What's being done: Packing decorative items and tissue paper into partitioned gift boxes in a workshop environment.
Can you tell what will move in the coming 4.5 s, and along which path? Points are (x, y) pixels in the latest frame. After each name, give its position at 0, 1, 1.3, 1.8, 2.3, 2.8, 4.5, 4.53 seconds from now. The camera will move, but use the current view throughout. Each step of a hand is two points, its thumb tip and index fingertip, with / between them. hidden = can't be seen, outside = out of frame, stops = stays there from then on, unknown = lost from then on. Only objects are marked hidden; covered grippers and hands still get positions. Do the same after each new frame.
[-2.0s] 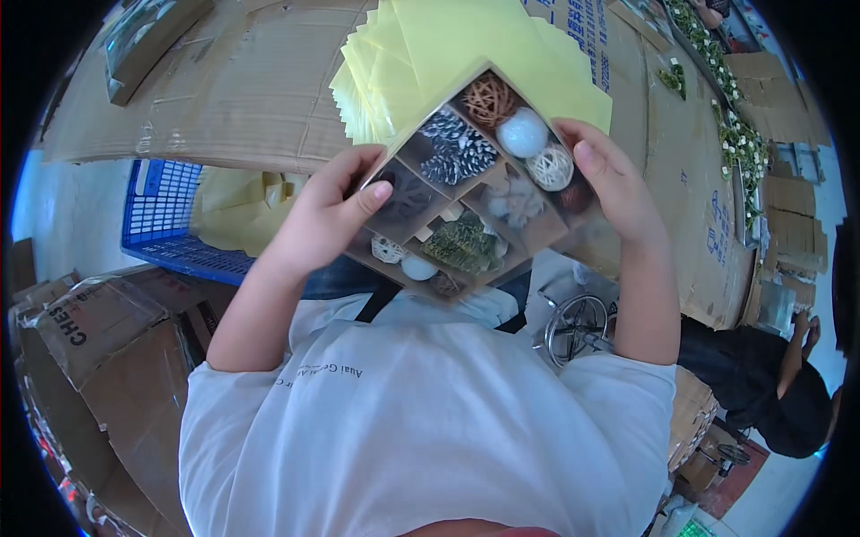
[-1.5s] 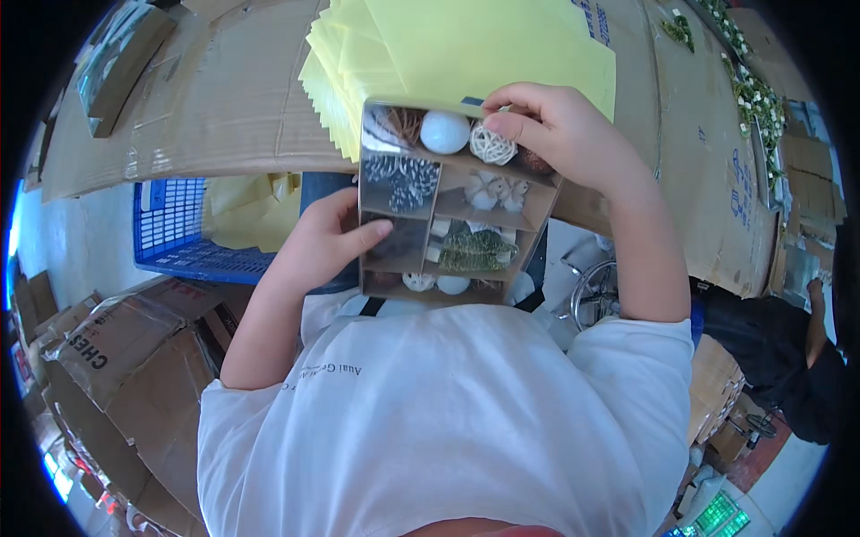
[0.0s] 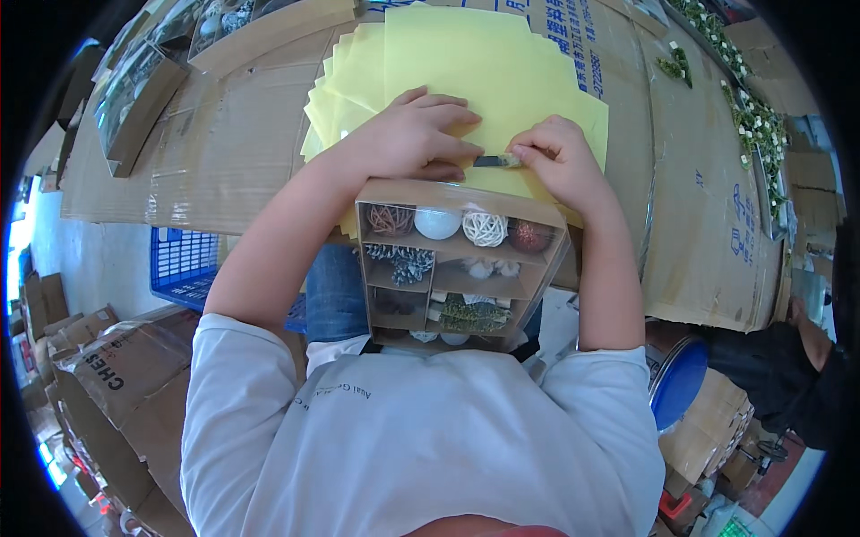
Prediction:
partitioned gift box of ornaments with clear lid: (454, 266) (454, 266) (454, 266) (438, 285) (458, 304) (456, 299) (147, 82) (145, 84)
small blade with yellow taped handle: (508, 161) (504, 167) (494, 177) stops
clear round sticker: hidden (464, 154) (497, 136) (485, 173) (473, 210) (463, 226) hidden hidden
left hand: (452, 174)/(474, 154) (449, 157)/(451, 163) (399, 119)/(455, 124) (414, 257)/(422, 201) (441, 283)/(442, 220) (439, 292)/(470, 230) (127, 120)/(133, 125) (128, 123)/(135, 126)
right hand: (514, 151)/(514, 149) (504, 154)/(510, 152) (509, 146)/(526, 103) (487, 247)/(467, 177) (478, 202)/(483, 188) (464, 219)/(461, 225) (429, 291)/(425, 220) (429, 289)/(427, 218)

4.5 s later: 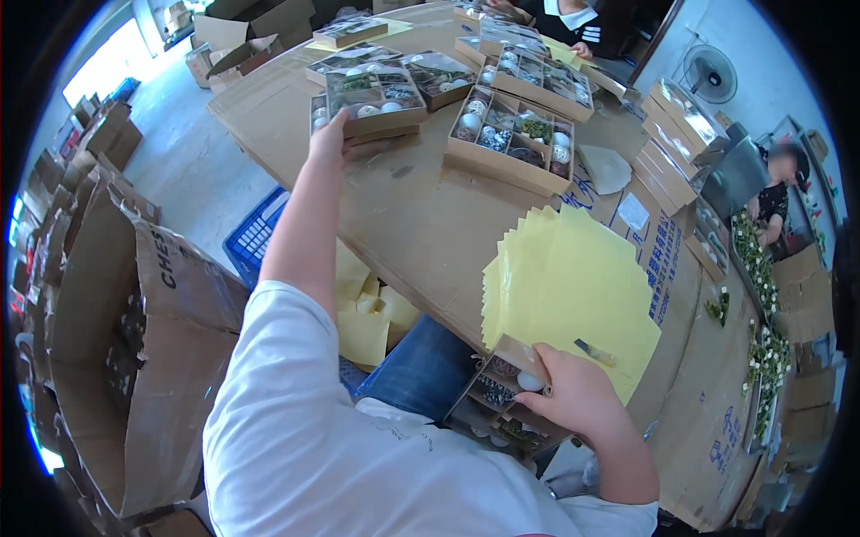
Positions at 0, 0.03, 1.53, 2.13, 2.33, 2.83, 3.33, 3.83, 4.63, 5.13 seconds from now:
partitioned gift box of ornaments with clear lid: (375, 97) (374, 96) (399, 107) stops
partitioned gift box of ornaments with clear lid: (508, 400) (506, 399) (508, 413) (523, 408) (523, 408) (523, 408) (523, 408) (524, 418) (528, 431) (524, 432)
small blade with yellow taped handle: (595, 352) (595, 352) (595, 340) (598, 357) (597, 356) (598, 358) (614, 363) stops
clear round sticker: hidden hidden hidden hidden hidden hidden (595, 355) (553, 378) (537, 397) (535, 397)
left hand: (345, 109)/(339, 117) (345, 113)/(341, 119) (435, 409)/(447, 376) (567, 345)/(591, 329) (564, 348)/(586, 338) (566, 348)/(576, 340) (583, 342)/(584, 343) (521, 408)/(539, 378) (502, 420)/(553, 389) (506, 424)/(542, 401)
right hand: (520, 402)/(537, 358) (521, 401)/(538, 358) (596, 345)/(604, 339) (603, 354)/(601, 349) (600, 353)/(598, 349) (600, 352)/(598, 348) (595, 362)/(608, 344) (537, 438)/(558, 390) (539, 389)/(536, 393) (543, 391)/(541, 394)

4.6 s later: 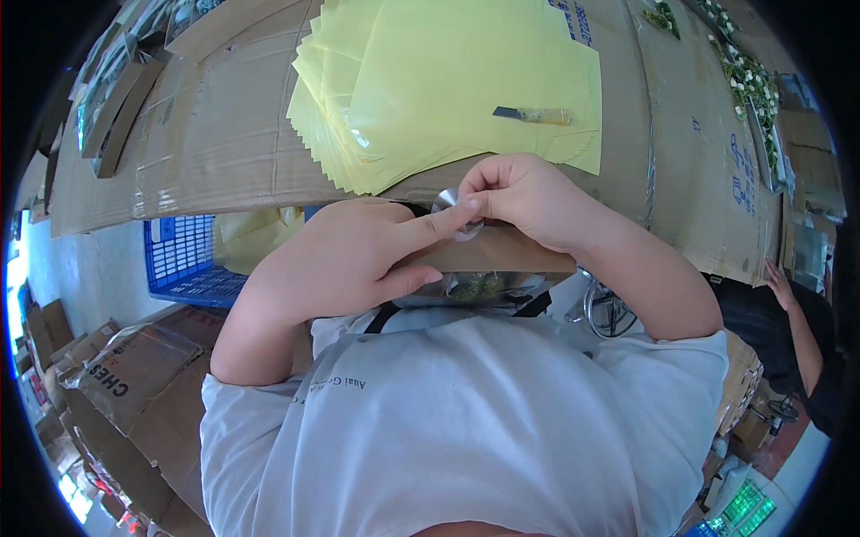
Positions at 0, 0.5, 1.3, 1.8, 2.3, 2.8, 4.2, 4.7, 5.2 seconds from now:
partitioned gift box of ornaments with clear lid: (477, 262) (476, 264) (478, 283) (457, 275) (446, 216) (446, 216) (446, 216) (446, 216) (471, 227)
small blade with yellow taped handle: (533, 115) (533, 115) (533, 115) (533, 115) (536, 111) (541, 123) (537, 136) (545, 135) (545, 135)
clear round sticker: hidden hidden hidden hidden hidden hidden hidden (508, 76) (444, 179)
left hand: (425, 274)/(469, 194) (435, 276)/(468, 216) (441, 313)/(454, 243) (400, 314)/(391, 245) (289, 158)/(319, 175) (475, 123)/(498, 103) (480, 128)/(485, 122) (458, 64)/(478, 83) (444, 241)/(433, 160)
right hand: (456, 201)/(457, 208) (470, 198)/(471, 201) (460, 246)/(475, 245) (504, 276)/(471, 233) (540, 119)/(543, 113) (552, 118)/(546, 116) (542, 125)/(549, 122) (514, 85)/(514, 72) (444, 146)/(437, 156)

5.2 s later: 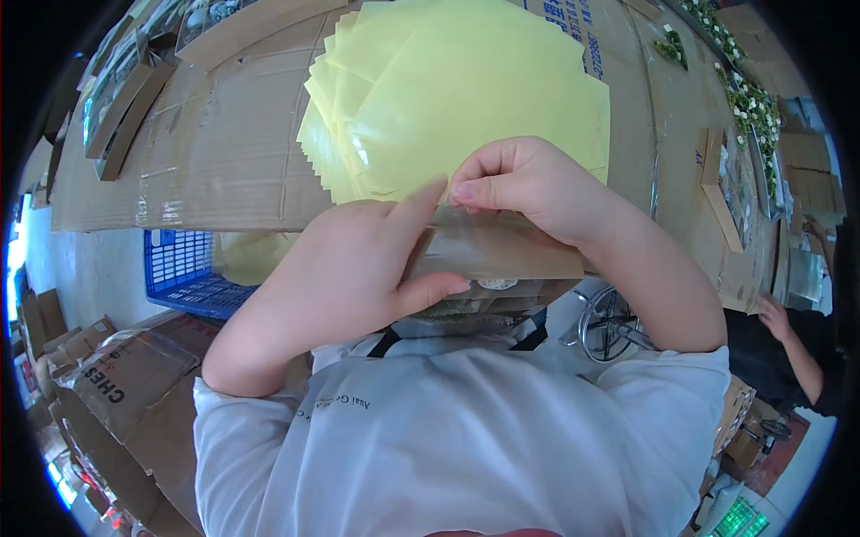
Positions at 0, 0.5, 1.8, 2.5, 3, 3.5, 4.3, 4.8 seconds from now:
partitioned gift box of ornaments with clear lid: (477, 268) (466, 281) outside outside stops
partitioned gift box of ornaments with clear lid: (730, 185) (730, 185) (722, 169) hidden hidden (516, 242) (462, 267) (466, 255)
small blade with yellow taped handle: (552, 174) (552, 174) (552, 174) (552, 174) (552, 174) (546, 176) (534, 180) (569, 157)
fanned stack of yellow sheets: (454, 107) (454, 107) (454, 107) (454, 107) (454, 107) (454, 107) (454, 107) (459, 72)
left hand: (451, 282)/(443, 199) (442, 306)/(479, 245) (206, 29)/(169, 10) (253, 226)/(223, 202) (286, 198)/(269, 174) (482, 314)/(441, 169) (435, 273)/(415, 220) (398, 125)/(401, 130)
right hand: (455, 187)/(447, 195) (456, 232)/(454, 234) (720, 166)/(728, 176) (477, 14)/(499, 6) (564, 96)/(601, 62) (632, 320)/(669, 228) (519, 246)/(525, 187) (571, 134)/(571, 99)

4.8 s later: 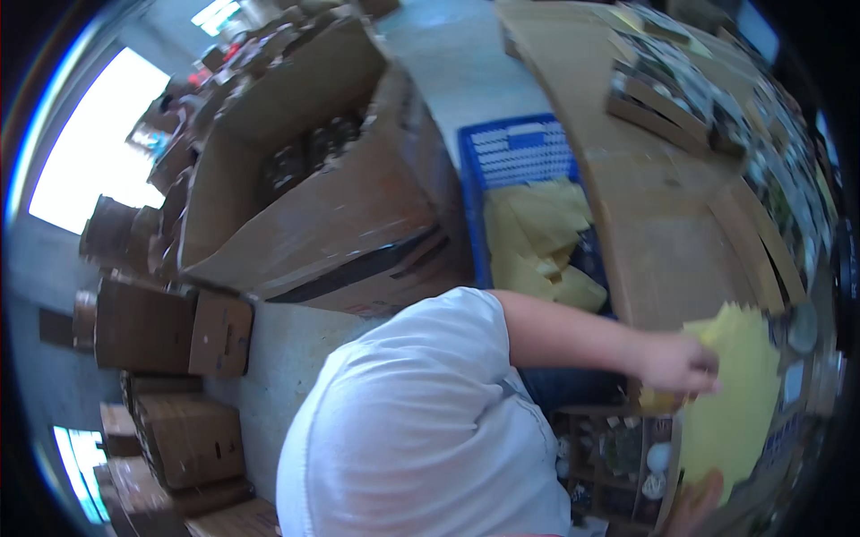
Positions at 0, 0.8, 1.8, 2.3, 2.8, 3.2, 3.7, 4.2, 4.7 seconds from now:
small blade with yellow taped handle: (679, 486) (692, 462) (698, 445) (698, 427) (702, 423) (708, 444) stops
fanned stack of yellow sheets: (728, 396) (701, 386) stops
clear round sticker: hidden hidden hidden hidden hidden (731, 431) (682, 429) (661, 444) hidden
left hand: (709, 392)/(698, 386) (696, 378)/(722, 363) (634, 222)/(657, 219) (676, 410)/(693, 427) (715, 373)/(728, 370) (734, 406)/(733, 395) (632, 449)/(649, 420) (628, 453)/(698, 423) (598, 468)/(648, 440)
right hand: (699, 481)/(719, 469) (687, 472)/(696, 474) (694, 450)/(708, 439) (693, 440)/(704, 423) (697, 429)/(707, 424) (726, 451)/(733, 453) (623, 485)/(677, 445) (673, 446)/(666, 444) (629, 453)/(627, 460)

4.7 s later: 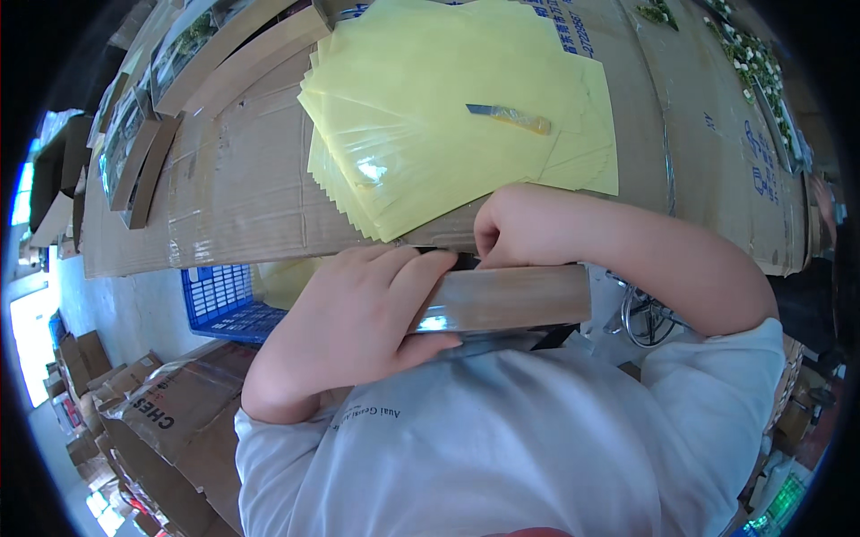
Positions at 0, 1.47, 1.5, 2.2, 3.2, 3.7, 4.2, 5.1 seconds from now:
partitioned gift box of ornaments with clear lid: (490, 302) (490, 278) (490, 278) (498, 298) (503, 326) (495, 262) stops
small blade with yellow taped handle: (509, 118) (509, 118) (509, 118) (509, 118) (509, 118) (506, 93) (504, 71) (530, 91)
clear round sticker: hidden (482, 81) (487, 88) (477, 224) hidden hidden hidden hidden
left hand: (455, 341)/(444, 252) (450, 107)/(451, 73) (452, 106)/(451, 73) (471, 299)/(449, 260) (461, 357)/(458, 290) (365, 254)/(376, 254) (466, 87)/(472, 70) (433, 55)/(407, 59)
right hand: (472, 261)/(489, 255) (502, 95)/(506, 63) (501, 97)/(504, 73) (529, 302)/(503, 232) (487, 292)/(505, 282) (515, 107)/(502, 91) (520, 91)/(507, 74) (560, 104)/(578, 95)

